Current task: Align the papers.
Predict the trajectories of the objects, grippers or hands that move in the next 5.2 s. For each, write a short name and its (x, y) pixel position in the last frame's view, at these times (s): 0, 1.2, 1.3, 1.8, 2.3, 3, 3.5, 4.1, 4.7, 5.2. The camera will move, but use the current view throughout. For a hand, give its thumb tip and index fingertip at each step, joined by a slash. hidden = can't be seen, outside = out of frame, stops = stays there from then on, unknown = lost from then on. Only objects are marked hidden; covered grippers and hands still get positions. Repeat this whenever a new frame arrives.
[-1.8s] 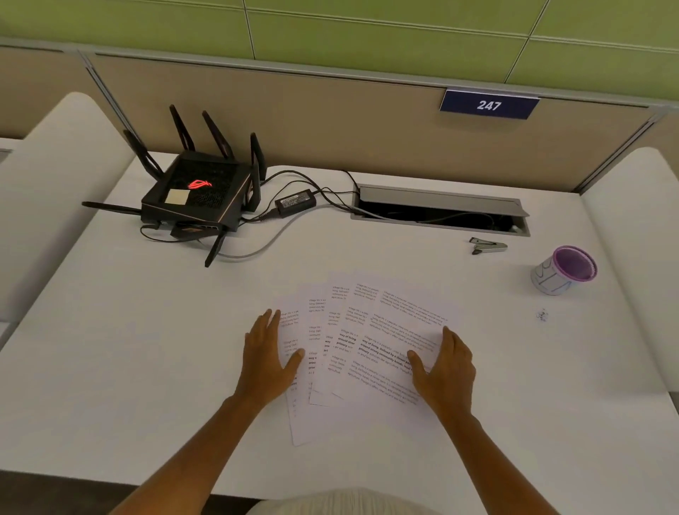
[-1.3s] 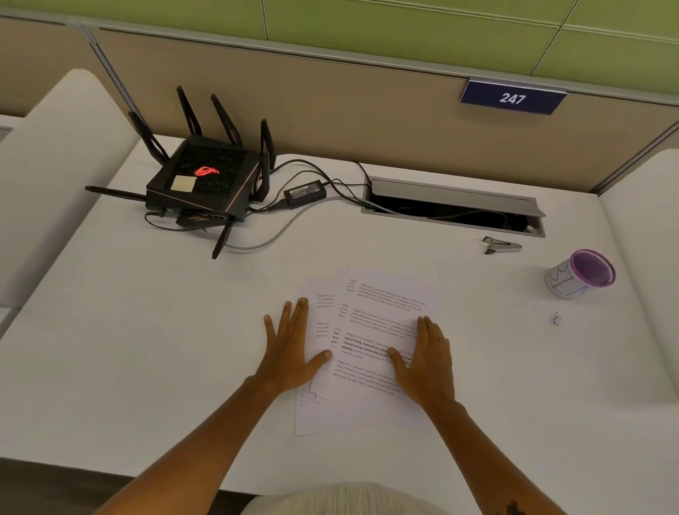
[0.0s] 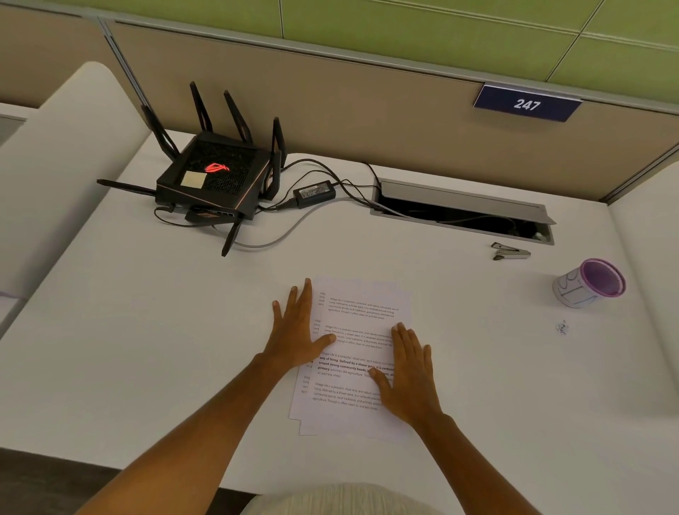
stack of printed white papers: (353, 356) (363, 355) (364, 352) (383, 310) (387, 317) (373, 318) (347, 310) (371, 330) (382, 320) (371, 343)
left hand: (338, 333)/(308, 281) (334, 355)/(322, 319) (335, 352)/(321, 316) (343, 314)/(332, 294) (356, 326)/(330, 294) (338, 324)/(336, 321) (339, 336)/(330, 318) (317, 319)/(312, 309) (332, 333)/(328, 327) (318, 331)/(312, 326)
right hand: (372, 367)/(396, 327) (383, 364)/(427, 328) (391, 358)/(423, 330) (420, 324)/(429, 310) (411, 336)/(424, 312) (412, 337)/(410, 327) (402, 353)/(403, 337) (437, 333)/(434, 323) (433, 340)/(435, 330) (431, 345)/(428, 333)

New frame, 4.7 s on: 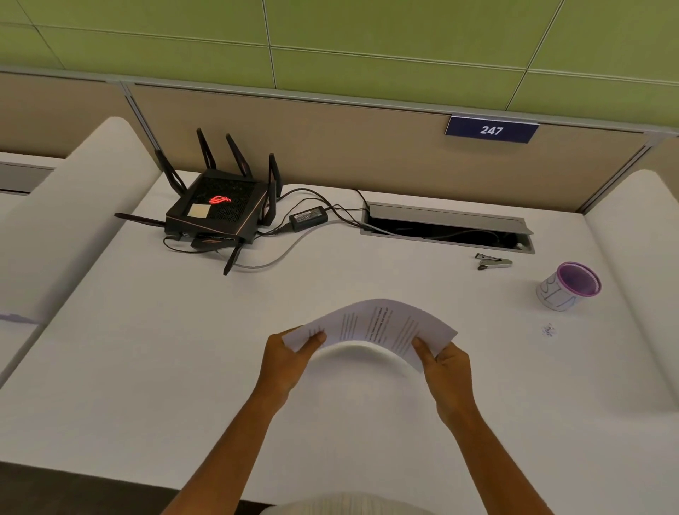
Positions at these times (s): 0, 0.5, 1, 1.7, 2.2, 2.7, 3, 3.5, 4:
stack of printed white papers: (369, 324) (360, 346) (348, 333) (367, 321) (383, 322) (372, 323) (339, 317) (364, 340) (372, 317)
left hand: (323, 337)/(320, 331) (311, 336)/(306, 333) (321, 354)/(307, 338) (340, 312)/(332, 298) (349, 327)/(344, 313) (340, 325)/(338, 320) (318, 330)/(310, 317) (292, 340)/(293, 331) (317, 323)/(313, 314)
right hand: (418, 341)/(421, 332) (416, 345)/(413, 335) (390, 342)/(386, 329) (406, 325)/(401, 312) (412, 333)/(409, 327) (408, 339)/(405, 332) (417, 352)/(410, 343) (423, 348)/(421, 340) (435, 329)/(432, 321)

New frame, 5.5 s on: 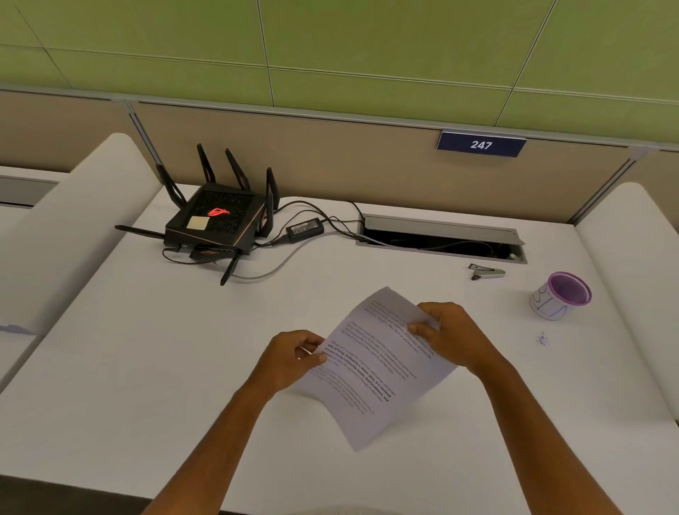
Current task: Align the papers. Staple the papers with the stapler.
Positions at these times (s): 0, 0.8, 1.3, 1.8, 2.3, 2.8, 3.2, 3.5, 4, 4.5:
stack of printed white papers: (373, 366) (370, 388) (354, 381) (353, 372) (348, 376) (338, 389) (325, 399) (318, 399) stops
small metal stapler: (486, 272) (486, 272) (486, 272) (481, 270) (458, 282) (378, 296) (351, 311) (343, 313) stops
left hand: (326, 355)/(325, 345) (351, 325)/(357, 333) (339, 322)/(344, 329) (338, 322)/(342, 321) (332, 320)/(335, 319) (327, 323)/(332, 326) (321, 327)/(324, 332) (317, 329)/(322, 331) (317, 326)/(322, 329) (328, 329)/(325, 322)
right hand: (411, 322)/(407, 325) (391, 335)/(391, 333) (461, 298)/(469, 279) (478, 285)/(478, 264) (449, 287)/(451, 278) (366, 306)/(366, 291) (340, 322)/(336, 304) (334, 324)/(329, 307) stops

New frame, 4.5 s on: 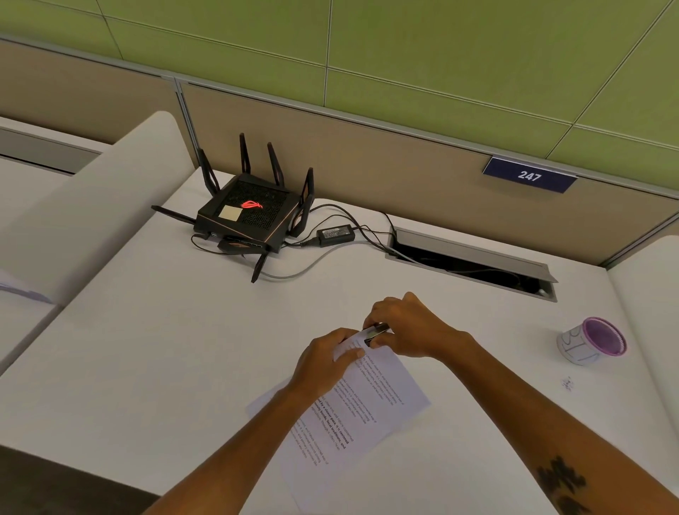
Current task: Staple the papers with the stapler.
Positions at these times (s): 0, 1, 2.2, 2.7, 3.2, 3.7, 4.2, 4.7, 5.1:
stack of printed white papers: (339, 414) (346, 418) (361, 394) (378, 381) (391, 360) (384, 347) (365, 358) (359, 335) (356, 311)
small metal stapler: (376, 332) (368, 339) (395, 362) (419, 359) (445, 353) (439, 360) (449, 378) (422, 356) (416, 334)
left hand: (361, 345)/(357, 336) (372, 345)/(368, 337) (359, 324)/(362, 317) (372, 332)/(376, 319) (401, 351)/(385, 316) (410, 362)/(391, 314) (362, 334)/(362, 309) (349, 308)/(351, 283) (337, 281)/(335, 263)
right hand: (368, 338)/(364, 327) (371, 336)/(362, 332) (361, 361)/(381, 337) (388, 349)/(393, 340) (412, 338)/(410, 322) (412, 334)/(398, 325) (415, 366)/(428, 356) (394, 350)/(398, 336) (393, 329)/(398, 325)

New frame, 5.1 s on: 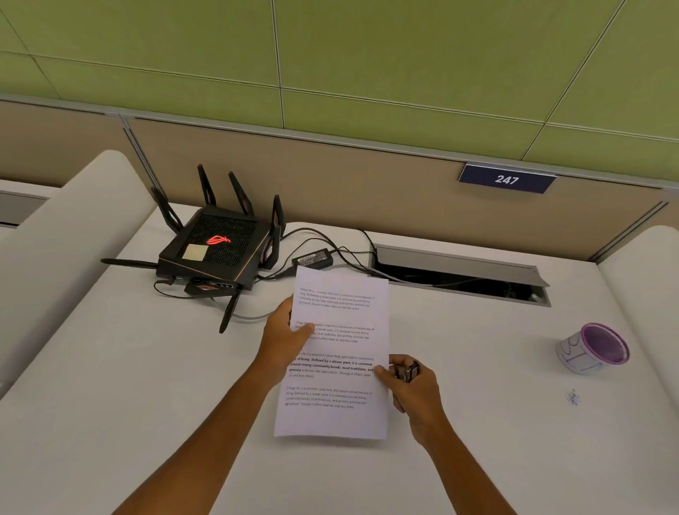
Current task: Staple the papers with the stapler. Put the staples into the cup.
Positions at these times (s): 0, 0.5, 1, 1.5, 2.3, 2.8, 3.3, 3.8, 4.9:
stack of printed white papers: (337, 353) (349, 334) (344, 333) stops
small metal stapler: (405, 372) (400, 344) (389, 344) (421, 333) (484, 310) (490, 313) stops
small pile of loose staples: (573, 397) (573, 397) (573, 397) (573, 397) (573, 397) (573, 397) (573, 397) (573, 397) (558, 403)
left hand: (313, 322)/(309, 301) (326, 303)/(324, 282) (322, 305)/(313, 284) (331, 320)/(315, 295) (381, 353)/(361, 321) (415, 362)/(393, 329) (471, 399)/(448, 361) (494, 442)/(471, 396) (517, 464)/(474, 399)
right hand: (379, 369)/(384, 363) (381, 343)/(388, 345) (372, 343)/(388, 347) (424, 333)/(416, 341) (491, 322)/(485, 307) (501, 332)/(500, 315) (567, 384)/(556, 370) (594, 409)/(604, 386) (570, 412)/(561, 402)

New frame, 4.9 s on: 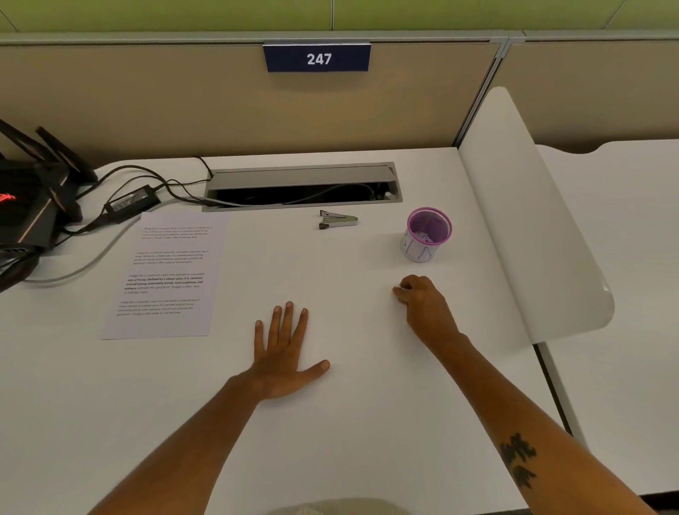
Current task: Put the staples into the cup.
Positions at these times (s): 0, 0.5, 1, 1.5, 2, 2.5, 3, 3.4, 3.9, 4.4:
small pile of loose staples: (399, 294) (399, 293) (426, 285) (441, 221) (434, 213) hidden hidden hidden hidden hidden
right hand: (405, 301)/(399, 293) (417, 309)/(404, 301) (428, 285)/(429, 276) (442, 217)/(445, 210) (440, 211)/(440, 209) (438, 254)/(437, 246) (397, 315)/(422, 287) (394, 317)/(424, 291) (399, 309)/(409, 289) (398, 294)/(403, 291)

